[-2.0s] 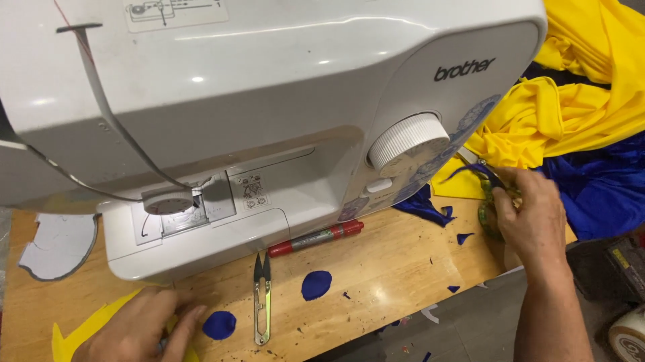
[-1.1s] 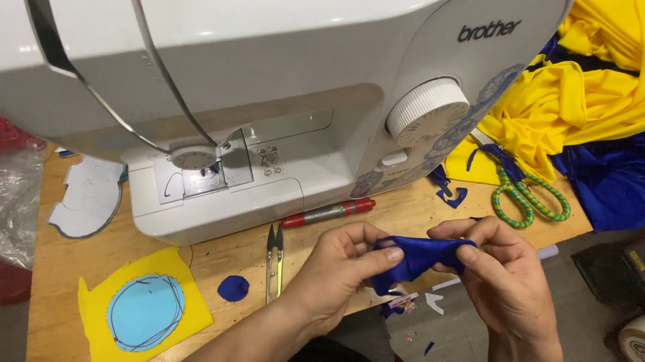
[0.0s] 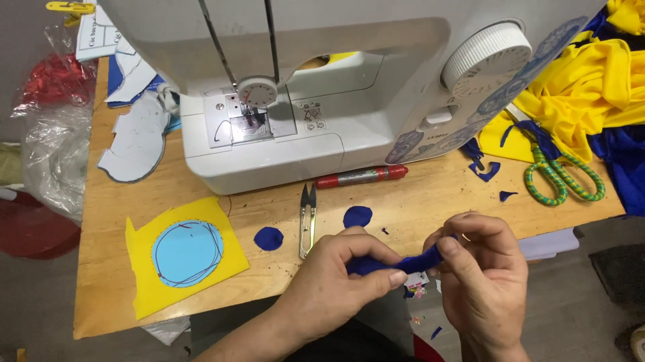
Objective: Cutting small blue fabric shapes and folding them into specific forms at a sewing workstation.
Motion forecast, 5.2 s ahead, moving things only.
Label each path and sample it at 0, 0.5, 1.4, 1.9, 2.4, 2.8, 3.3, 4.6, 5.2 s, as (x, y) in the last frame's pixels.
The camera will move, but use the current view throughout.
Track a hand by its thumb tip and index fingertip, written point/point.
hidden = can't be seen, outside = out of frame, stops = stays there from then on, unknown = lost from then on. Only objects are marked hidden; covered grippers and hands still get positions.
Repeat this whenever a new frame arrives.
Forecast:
irregular blue fabric scrap: (401, 264) (394, 278) (389, 258) (388, 264) (379, 260) (374, 255) (383, 247) (354, 266) (360, 260)
left hand: (406, 277)/(402, 266) (400, 284)/(398, 287) (378, 246)/(369, 260) (381, 247)/(379, 251) (368, 238)/(364, 242) (389, 277)/(374, 251) (370, 254)/(350, 212) (372, 256)/(365, 252) (364, 257)/(368, 234)
right hand: (444, 244)/(455, 228) (403, 266)/(399, 278) (406, 260)/(416, 231) (391, 272)/(398, 221) (380, 282)/(384, 231) (395, 251)/(394, 214) (403, 240)/(416, 209) (373, 266)/(385, 222) (376, 254)/(372, 235)

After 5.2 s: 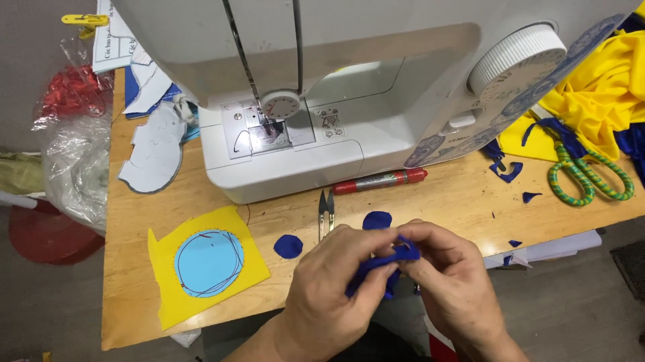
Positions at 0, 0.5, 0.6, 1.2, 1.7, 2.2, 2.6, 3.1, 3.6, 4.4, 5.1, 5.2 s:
irregular blue fabric scrap: (383, 263) (402, 270) (401, 274) (398, 273) (393, 247) (408, 242) (392, 238) (381, 238) (386, 258) (406, 257) (404, 274) (404, 273)
left hand: (391, 263)/(395, 239) (394, 306)/(404, 303) (364, 276)/(378, 267) (393, 266)/(377, 265) (379, 235)/(370, 244) (394, 233)/(385, 240) (378, 221)/(372, 229) (375, 217)/(367, 228) (394, 239)/(393, 241) (373, 262)/(376, 230) (404, 258)/(400, 252) (405, 257)/(401, 251)
right hand: (400, 258)/(394, 238) (420, 259)/(414, 253) (427, 262)/(418, 264) (422, 269)/(427, 295) (444, 240)/(449, 240) (396, 284)/(417, 265) (415, 283)/(419, 275) (398, 275)/(403, 280) (439, 241)/(446, 243) (432, 255)/(400, 232) (402, 284)/(380, 266) (401, 285)/(379, 267)

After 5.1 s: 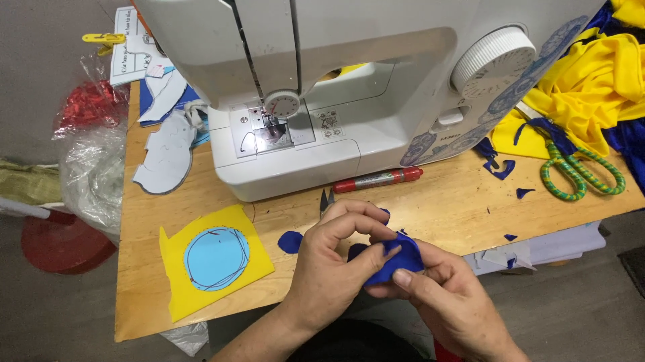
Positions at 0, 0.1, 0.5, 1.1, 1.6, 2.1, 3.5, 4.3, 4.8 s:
irregular blue fabric scrap: (398, 261) (397, 261) (387, 260) (392, 259) (387, 253) (405, 249) (401, 250) (388, 251) (387, 250)
left hand: (397, 245)/(393, 240) (398, 245)/(393, 239) (393, 239)/(386, 238) (393, 244)/(390, 243) (390, 234)/(384, 234) (390, 275)/(378, 244) (386, 257)/(367, 255) (366, 255)/(342, 204) (367, 261)/(360, 223)
right hand: (397, 273)/(376, 257) (395, 274)/(376, 258) (393, 260)/(367, 259) (430, 235)/(379, 252) (395, 257)/(368, 259) (432, 240)/(400, 250) (432, 251)/(439, 234) (414, 256)/(428, 222) (431, 243)/(409, 224)

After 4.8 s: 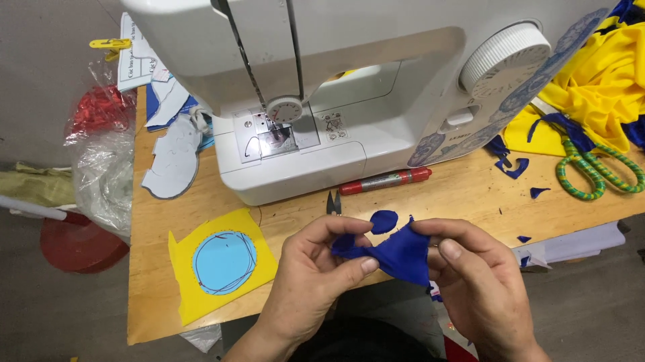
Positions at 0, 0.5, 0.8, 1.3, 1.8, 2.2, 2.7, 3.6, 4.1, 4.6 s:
irregular blue fabric scrap: (397, 253) (393, 271) (397, 268) (394, 253) (385, 241) (379, 230) (396, 231) (383, 252) (371, 271) (380, 269)
left hand: (376, 265)/(368, 226) (375, 278)/(379, 236) (379, 278)/(380, 232) (377, 262)/(371, 215) (367, 247)/(359, 234) (358, 241)/(349, 226) (378, 288)/(385, 272) (377, 235)/(367, 239) (383, 243)/(374, 250) (384, 256)/(362, 253)
right hand: (442, 246)/(420, 226) (416, 262)/(426, 260) (432, 265)/(429, 243) (418, 267)/(414, 212) (398, 255)/(406, 215) (392, 243)/(394, 201) (415, 223)/(418, 225) (469, 219)/(413, 201) (389, 247)/(401, 244) (399, 256)/(402, 242)

